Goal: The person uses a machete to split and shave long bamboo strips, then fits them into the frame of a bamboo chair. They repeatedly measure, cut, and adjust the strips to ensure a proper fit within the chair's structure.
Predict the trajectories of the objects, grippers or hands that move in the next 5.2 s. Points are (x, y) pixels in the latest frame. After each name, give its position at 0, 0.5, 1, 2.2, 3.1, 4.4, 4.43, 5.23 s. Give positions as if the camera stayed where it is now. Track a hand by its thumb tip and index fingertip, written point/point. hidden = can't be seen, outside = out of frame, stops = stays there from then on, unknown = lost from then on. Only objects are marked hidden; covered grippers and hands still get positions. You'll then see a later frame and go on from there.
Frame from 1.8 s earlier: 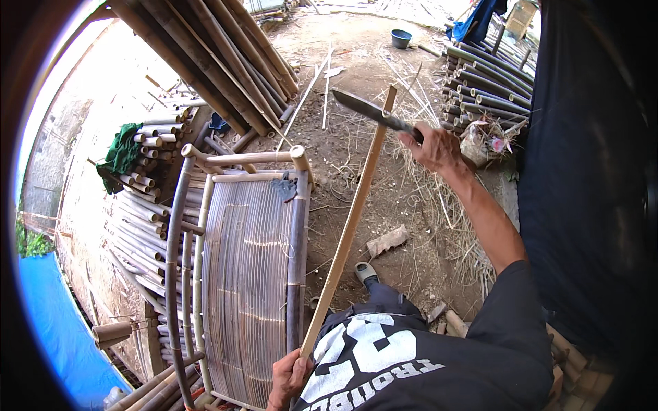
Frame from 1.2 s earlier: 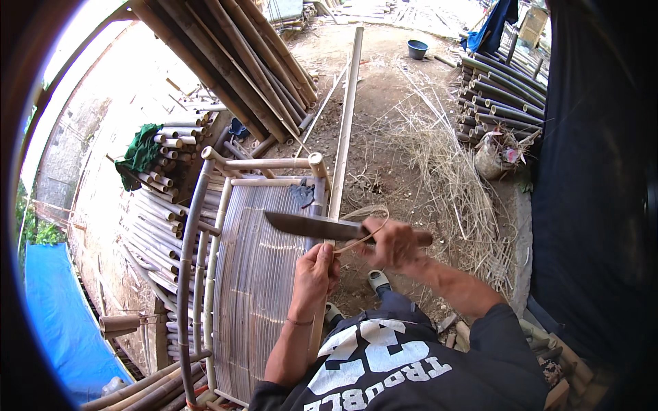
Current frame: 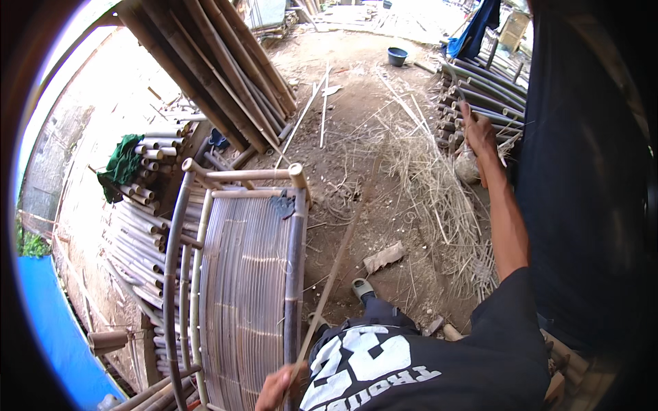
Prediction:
machete: (463, 101) (332, 226) (335, 203) (360, 177) (377, 148) (449, 144) (463, 135) (335, 271)
long flat bamboo strip: (335, 267) (321, 211) (320, 219) (328, 218) (367, 223) (363, 265) (366, 280) (304, 336)
left hand: (293, 371)/(303, 371) (311, 252)/(321, 258) (312, 264)/(327, 263) (339, 261)/(341, 256) (364, 312)/(361, 296) (344, 403)/(344, 389) (339, 404)/(340, 391) (331, 376)/(319, 359)
right hand: (463, 97)/(466, 122) (341, 243)/(361, 235) (340, 223)/(358, 222) (371, 189)/(381, 190) (388, 159)/(398, 168) (449, 140)/(451, 164) (453, 142)/(451, 165) (318, 284)/(320, 290)

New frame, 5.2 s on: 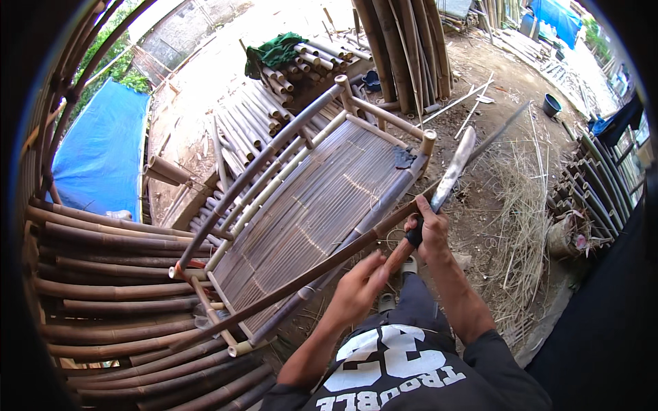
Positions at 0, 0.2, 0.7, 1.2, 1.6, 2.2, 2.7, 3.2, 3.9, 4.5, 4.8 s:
machete: (440, 195) (428, 183) (419, 199) (399, 232) (389, 249) (399, 224) (433, 177) (401, 223) (393, 232) (405, 218) (429, 196)
long flat bamboo strip: (375, 234) (397, 210) (400, 209) (400, 217) (399, 219) (398, 218) (399, 217) (399, 213) stops
left hand: (382, 270)/(381, 251) (342, 295)/(333, 273) (383, 274)/(387, 273) (387, 269)/(388, 267) (378, 283)/(378, 279) (375, 291)/(373, 287) (372, 286)/(377, 288) (379, 266)/(380, 265) (377, 269)/(378, 266) (374, 271)/(376, 268) (370, 261)/(382, 265)
right hand: (421, 196)/(417, 204) (411, 190)/(410, 197) (423, 210)/(430, 212) (405, 240)/(418, 244) (398, 241)/(411, 243) (407, 222)/(420, 228) (433, 188)/(442, 203) (405, 230)/(418, 238) (402, 228)/(414, 233) (415, 221)/(425, 226) (433, 204)/(441, 217)

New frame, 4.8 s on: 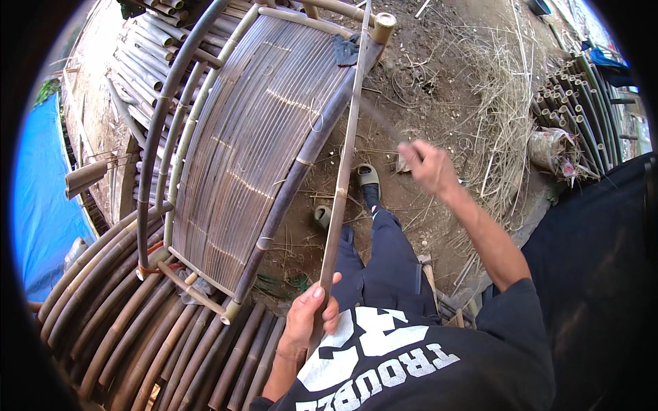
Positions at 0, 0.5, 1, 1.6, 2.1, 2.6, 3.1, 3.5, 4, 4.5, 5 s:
machete: (396, 134) (337, 243) (355, 181) (380, 145) (339, 240) (353, 219) (386, 126) (349, 226) (378, 152) (366, 149) (364, 147)
long flat bamboo strip: (342, 185) (338, 192) (341, 186) (350, 180) (343, 195) (345, 191) (345, 187) (338, 192) (337, 194) (353, 163) (356, 96)
left hand: (319, 288)/(337, 276) (318, 283)/(326, 265) (318, 298)/(322, 276) (327, 312)/(327, 291) (338, 270)/(335, 249) (334, 283)/(330, 258) (328, 296)/(325, 275) (329, 270)/(338, 269) (326, 286)/(337, 289) (334, 306)/(341, 305) (308, 275)/(294, 255)
right hand: (404, 153)/(415, 162) (348, 268)/(362, 247) (361, 207)/(377, 206) (369, 155)/(366, 163) (354, 250)/(371, 232) (356, 239)/(377, 226) (386, 145)/(401, 153) (361, 242)/(381, 227) (378, 177)/(399, 184) (371, 164)/(390, 164) (346, 155)/(351, 156)

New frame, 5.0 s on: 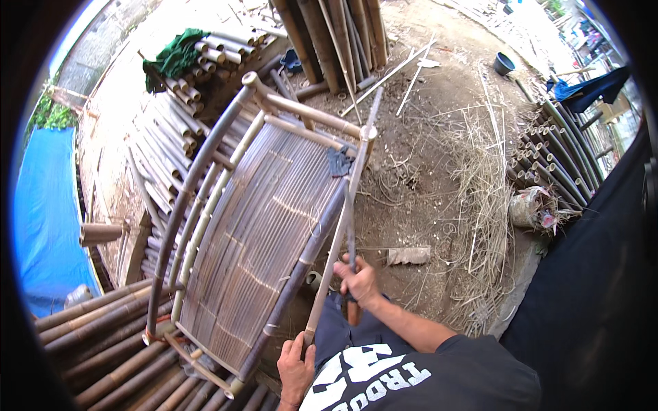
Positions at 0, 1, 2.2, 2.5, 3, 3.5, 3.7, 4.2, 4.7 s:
machete: (352, 255) (332, 8) (431, 191) (431, 226) (427, 283) (422, 216) (396, 183) (389, 190) hidden
long flat bamboo strip: (342, 221) (343, 61) (367, 59) (382, 72) (368, 90) (358, 104) stops
left hand: (312, 349)/(302, 335) (232, 140)/(216, 115) (329, 114)/(323, 114) (354, 106)/(352, 102) (339, 137)/(335, 126) (318, 171)/(305, 171) (337, 186)/(325, 183) (340, 184)/(330, 184) (324, 183)/(320, 185)
right hand: (338, 262)/(342, 262) (334, 23)/(336, 23) (433, 201)/(442, 193) (428, 291)/(437, 292) (422, 290)/(430, 295) (418, 226)/(426, 223) (397, 191)/(403, 187) (388, 196)/(393, 190) (372, 182)/(369, 180)

